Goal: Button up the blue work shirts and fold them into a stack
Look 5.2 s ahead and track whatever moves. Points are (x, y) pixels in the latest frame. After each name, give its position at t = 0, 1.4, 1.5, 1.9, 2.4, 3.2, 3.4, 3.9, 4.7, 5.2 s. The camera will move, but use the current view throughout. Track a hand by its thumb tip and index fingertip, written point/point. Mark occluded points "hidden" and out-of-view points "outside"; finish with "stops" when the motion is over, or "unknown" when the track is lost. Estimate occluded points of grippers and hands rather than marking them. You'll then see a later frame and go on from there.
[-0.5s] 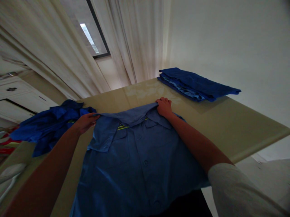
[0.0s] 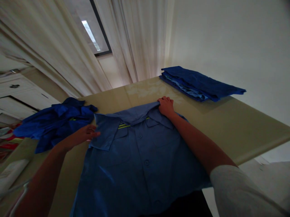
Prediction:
right hand: (161, 104)/(158, 101) (160, 104)/(157, 101) (160, 105)/(157, 101) (141, 103)/(135, 99) (105, 121)/(103, 119) (107, 119)/(110, 117) (114, 117)/(115, 114) (112, 122)/(112, 116) (147, 121)/(151, 113) (151, 119)/(153, 116)

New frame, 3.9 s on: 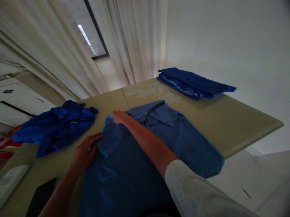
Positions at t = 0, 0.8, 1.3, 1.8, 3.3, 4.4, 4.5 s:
light blue work shirt: (147, 157) (145, 153) (146, 153) (146, 153) (150, 181) (135, 128) (135, 126)
left hand: (96, 146)/(102, 137) (146, 120)/(147, 109) (144, 108)/(145, 109) (130, 112)/(127, 108) outside (92, 140)/(87, 137) unknown
right hand: (113, 123)/(113, 117) (148, 120)/(151, 112) (152, 118)/(154, 115) (155, 113)/(156, 106) (226, 187)/(224, 183) (174, 111)/(175, 111) (175, 112)/(176, 112)

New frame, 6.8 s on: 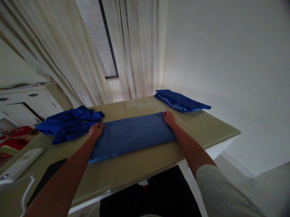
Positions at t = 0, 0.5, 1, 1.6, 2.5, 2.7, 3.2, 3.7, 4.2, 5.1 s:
light blue work shirt: (135, 135) (136, 134) (136, 145) (137, 147) (197, 142) (207, 99) (183, 106) stops
dark blue work shirt with reflective stripes: (71, 124) (71, 124) (71, 124) (71, 124) (71, 124) (71, 124) (71, 124) (71, 123) (77, 124) (132, 124)
right hand: (164, 113)/(164, 112) (176, 130)/(178, 127) (181, 134)/(181, 132) (147, 128)/(148, 120) (181, 109)/(179, 105) (171, 90)/(169, 86) (153, 116)/(153, 113) (154, 115)/(154, 113) (154, 115)/(154, 113) (156, 114)/(155, 108)

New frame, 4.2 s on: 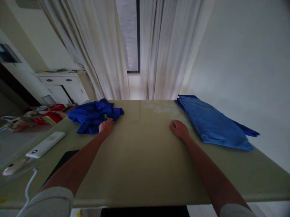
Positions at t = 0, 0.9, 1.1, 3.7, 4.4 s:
dark blue work shirt with reflective stripes: (94, 115) (144, 130) (139, 126) (133, 119) (140, 119)
left hand: (114, 122)/(114, 123) (128, 115)/(128, 116) (119, 114)/(117, 116) unknown
right hand: (171, 125)/(171, 122) (174, 126)/(174, 118) (178, 122)/(177, 117) (161, 124)/(158, 123) (181, 116)/(177, 117)

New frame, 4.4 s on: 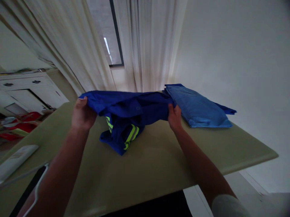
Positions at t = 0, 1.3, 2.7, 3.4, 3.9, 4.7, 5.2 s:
dark blue work shirt with reflective stripes: (127, 115) (145, 151) (135, 151) (136, 159) (133, 154) (137, 127) (144, 136)
left hand: (92, 97)/(93, 98) (100, 154)/(101, 149) (149, 107)/(153, 112) (131, 121)/(136, 120) (110, 112)/(109, 109) (121, 114)/(119, 111) (103, 98)/(108, 99)
right hand: (168, 104)/(164, 106) (206, 146)/(193, 133) (149, 109)/(146, 112) (159, 112)/(162, 110) (144, 143)/(140, 141) (153, 144)/(154, 134) unknown

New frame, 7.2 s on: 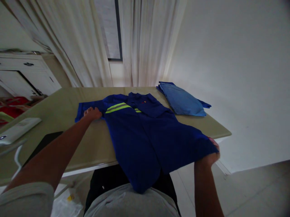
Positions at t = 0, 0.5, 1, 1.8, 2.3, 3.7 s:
dark blue work shirt with reflective stripes: (141, 133) (135, 127) (132, 128) (128, 130) (130, 135) (129, 126)
left hand: (102, 112)/(97, 109) (115, 111)/(111, 106) (121, 132)/(120, 120) (71, 163)/(74, 141) (100, 161)/(103, 155) (118, 99)/(118, 99)
right hand: (212, 144)/(210, 142) (190, 136)/(194, 131) (179, 138)/(178, 138) (185, 136)/(184, 134) (186, 144)/(182, 132) (177, 89)/(178, 88)

